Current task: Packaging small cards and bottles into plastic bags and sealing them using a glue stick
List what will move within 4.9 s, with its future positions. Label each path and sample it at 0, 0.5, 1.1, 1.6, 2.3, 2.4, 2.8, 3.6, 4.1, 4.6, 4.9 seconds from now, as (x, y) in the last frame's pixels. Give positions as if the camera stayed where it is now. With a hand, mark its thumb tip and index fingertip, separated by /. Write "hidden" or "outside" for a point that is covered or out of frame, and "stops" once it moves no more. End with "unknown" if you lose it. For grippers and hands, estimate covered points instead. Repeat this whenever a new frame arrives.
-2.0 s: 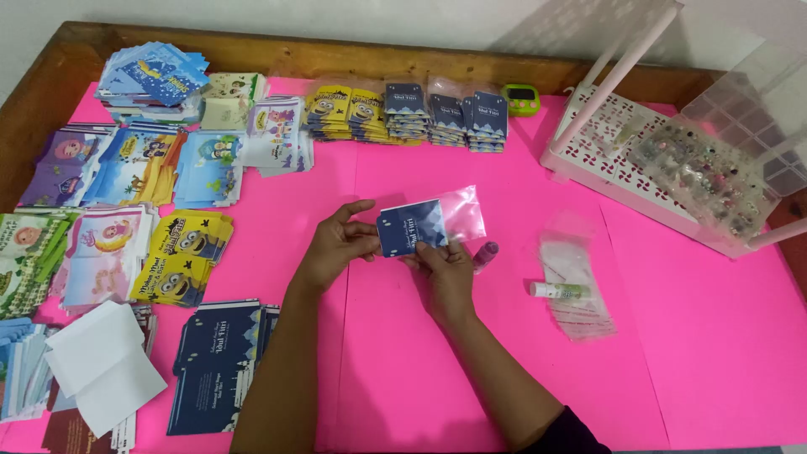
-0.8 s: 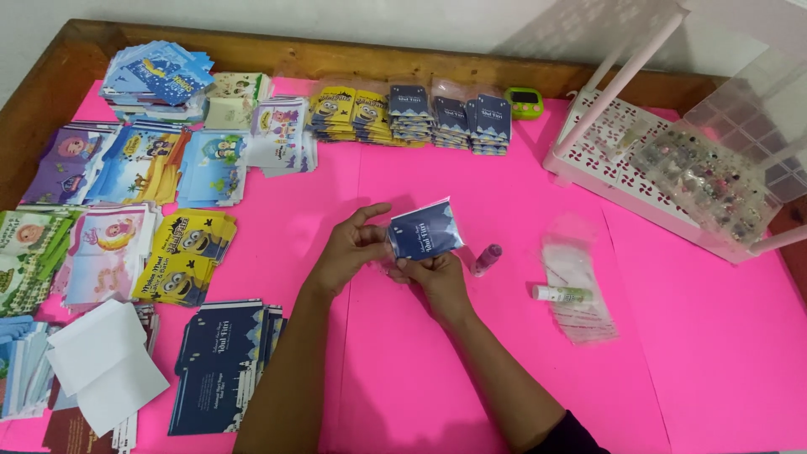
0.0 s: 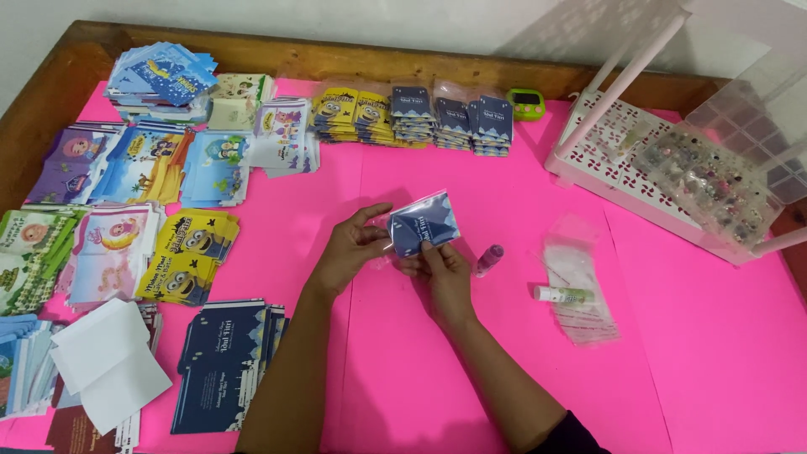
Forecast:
folded navy card envelope: (422, 228) (414, 240) (414, 225) (412, 230) (409, 233) (401, 238) (395, 245) (400, 245) (401, 244) (410, 232) (404, 232)
clear plastic bag: (417, 227) (408, 239) (402, 214) (404, 216) (401, 219) (398, 222) (395, 230) (404, 230) (402, 232) (412, 217) (406, 217)
left hand: (392, 246)/(389, 207) (382, 241)/(379, 207) (408, 245)/(403, 244) (400, 240)/(391, 241) (384, 227)/(381, 226) (376, 224)/(373, 224) (378, 229)/(374, 226) (378, 220)/(384, 226) (383, 230)/(382, 228) (387, 232)/(389, 228) (389, 231)/(389, 228)
right hand: (423, 245)/(418, 249) (431, 242)/(434, 241) (411, 248)/(422, 242) (405, 261)/(417, 257) (400, 264)/(413, 261) (406, 256)/(415, 252) (406, 255)/(406, 250) (417, 248)/(416, 250) (426, 245)/(424, 239) (419, 249)/(420, 239) (405, 259)/(409, 244)

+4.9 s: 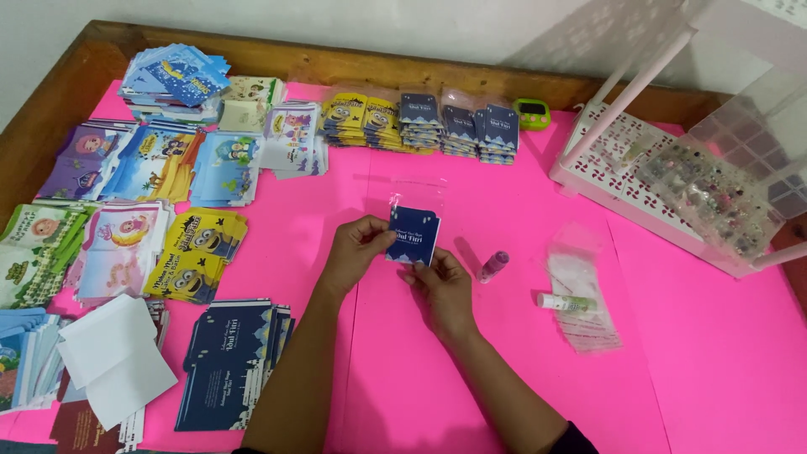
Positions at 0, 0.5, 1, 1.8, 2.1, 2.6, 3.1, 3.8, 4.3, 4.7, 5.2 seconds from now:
folded navy card envelope: (412, 236) (533, 140) (526, 127) (498, 127) stops
clear plastic bag: (415, 221) (541, 124) (528, 118) (499, 120) stops
unfolded navy envelope with white back: (224, 366) (224, 366) (224, 366) (224, 366) (224, 366) (224, 366) (237, 358) (283, 257) (408, 241) (407, 253) (408, 253)
left hand: (396, 235)/(396, 232) (377, 219)/(387, 216) (379, 217)/(390, 217) (376, 215)/(390, 216) (378, 217)/(390, 218) (397, 235)/(404, 233) (405, 237)/(409, 232) (406, 232)/(408, 223) (344, 203)/(372, 197) (397, 247)/(399, 208) (393, 244)/(400, 213)
right hand: (412, 263)/(416, 248) (540, 173)/(539, 174) (535, 143)/(547, 142) (528, 139)/(533, 116) (512, 106)/(525, 74) (300, 293)/(296, 274) (257, 322)/(268, 290) (339, 242)/(330, 231) (430, 282)/(422, 280) (489, 260)/(532, 243) (472, 275)/(497, 252)

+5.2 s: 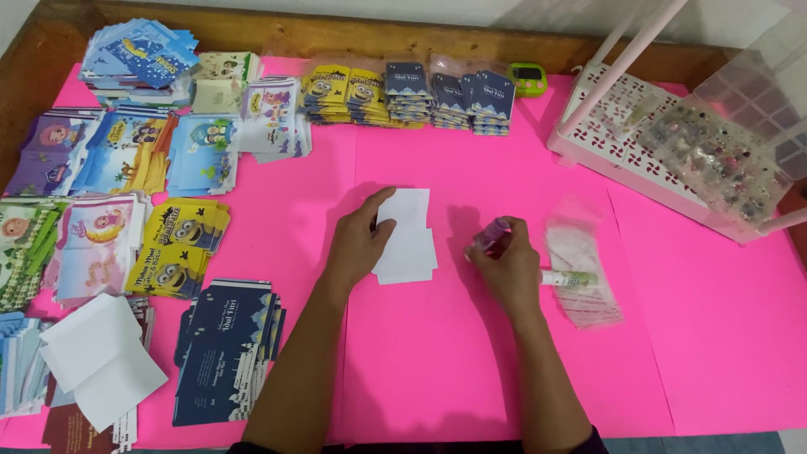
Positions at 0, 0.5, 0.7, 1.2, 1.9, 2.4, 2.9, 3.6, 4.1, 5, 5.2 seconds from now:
purple glue stick: (488, 237) (426, 263) (428, 265) (411, 277) (397, 276) (414, 276) (429, 275) (452, 240) (445, 236) (445, 259) (447, 263)
left hand: (387, 226)/(392, 193) (393, 228)/(399, 197) stops
right hand: (471, 254)/(495, 228) (434, 275)/(427, 239) (425, 278)/(440, 228) (409, 292)/(417, 263) (400, 288)/(397, 263) (415, 291)/(410, 263) (433, 292)/(429, 266) (451, 251)/(463, 229) (444, 245)/(452, 225) (448, 275)/(447, 249) (447, 281)/(448, 250)

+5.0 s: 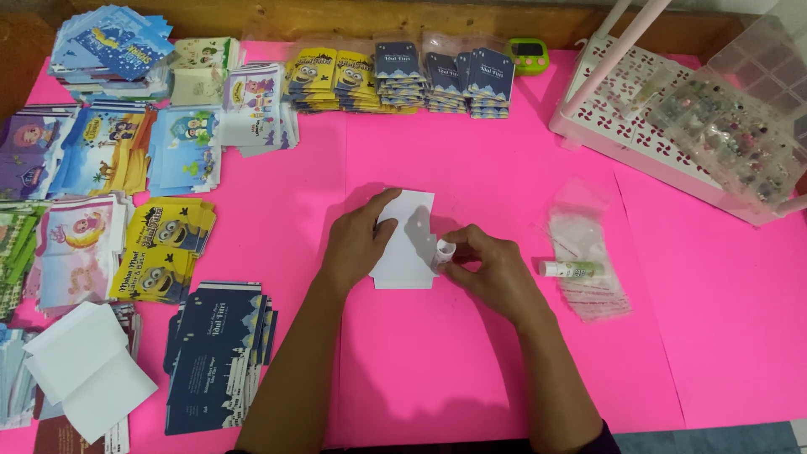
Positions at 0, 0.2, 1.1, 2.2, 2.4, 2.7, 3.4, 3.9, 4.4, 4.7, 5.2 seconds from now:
purple glue stick: (443, 253) (445, 258) (500, 210) stops
left hand: (390, 224)/(398, 196) (389, 224)/(397, 194) (400, 232)/(389, 194) (402, 229)/(407, 209) (420, 307)/(426, 255) (418, 300)/(410, 277) (419, 290)/(415, 283) (404, 285)/(404, 285) (400, 280)/(394, 285) stops
right hand: (447, 271)/(445, 242) (446, 276)/(446, 244) (487, 221)/(498, 202) (412, 277)/(414, 253) (423, 289)/(427, 259) (421, 278)/(426, 260) (432, 284)/(435, 279) (441, 274)/(437, 273) (441, 277)/(439, 276) stops

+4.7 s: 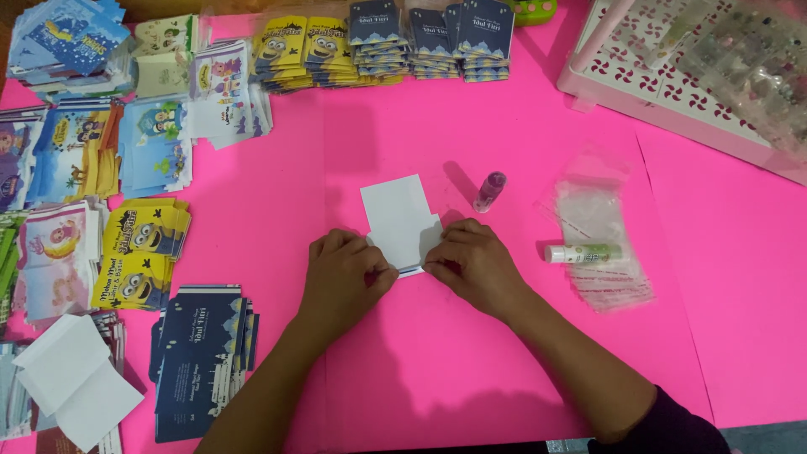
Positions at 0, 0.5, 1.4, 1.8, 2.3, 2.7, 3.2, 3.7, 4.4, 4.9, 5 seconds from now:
unfolded navy envelope with white back: (402, 226) (402, 225) (401, 226) (401, 227) (413, 237) (414, 246) (429, 268) stops
left hand: (383, 271)/(380, 277) (382, 271)/(379, 278) (382, 285)/(404, 278) (364, 290)/(379, 286) (356, 255)/(366, 243) (386, 263)/(385, 226) (403, 303)/(404, 279) (409, 300)/(400, 298) (403, 301)/(395, 301) (397, 293)/(391, 299) (397, 293)/(391, 299)
right hand: (430, 265)/(429, 263) (437, 263)/(435, 262) (438, 263)/(436, 260) (448, 257)/(436, 260) (426, 280)/(415, 271) (418, 294)/(417, 261) (428, 302)/(426, 264) (429, 310)/(427, 271) (435, 297)/(439, 300) stops

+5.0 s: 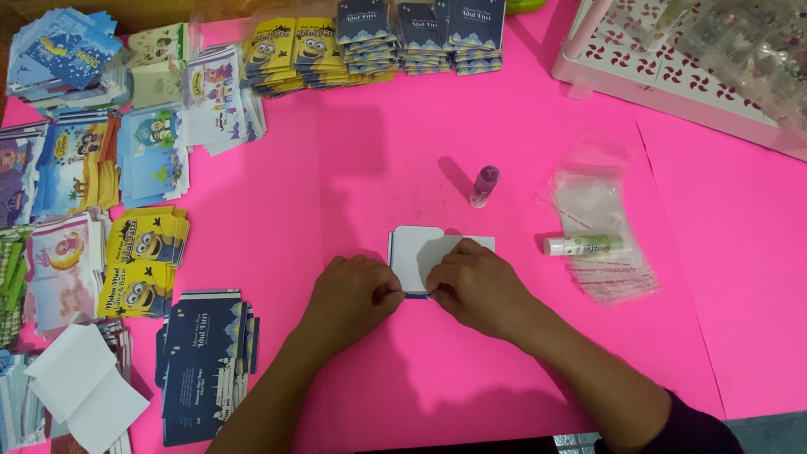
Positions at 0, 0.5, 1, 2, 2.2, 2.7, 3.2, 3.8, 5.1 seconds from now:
unfolded navy envelope with white back: (431, 261) (431, 261) (432, 260) (433, 260) (432, 261) (432, 259) (432, 264) (420, 320) (438, 278)
left hand: (396, 291)/(390, 298) (393, 291)/(390, 294) (393, 291)/(390, 298) (397, 291)/(395, 293) (413, 287)/(394, 288) (394, 288)/(386, 267) (392, 281)/(409, 259) (382, 264)/(400, 253) (387, 287)/(408, 279)
right hand: (438, 292)/(440, 296) (435, 295)/(433, 294) (434, 289)/(441, 291) (446, 292)/(449, 292) (446, 292)/(449, 297) (445, 292)/(448, 293) (446, 257)/(433, 241) (425, 275)/(423, 254) (453, 234)/(450, 220)

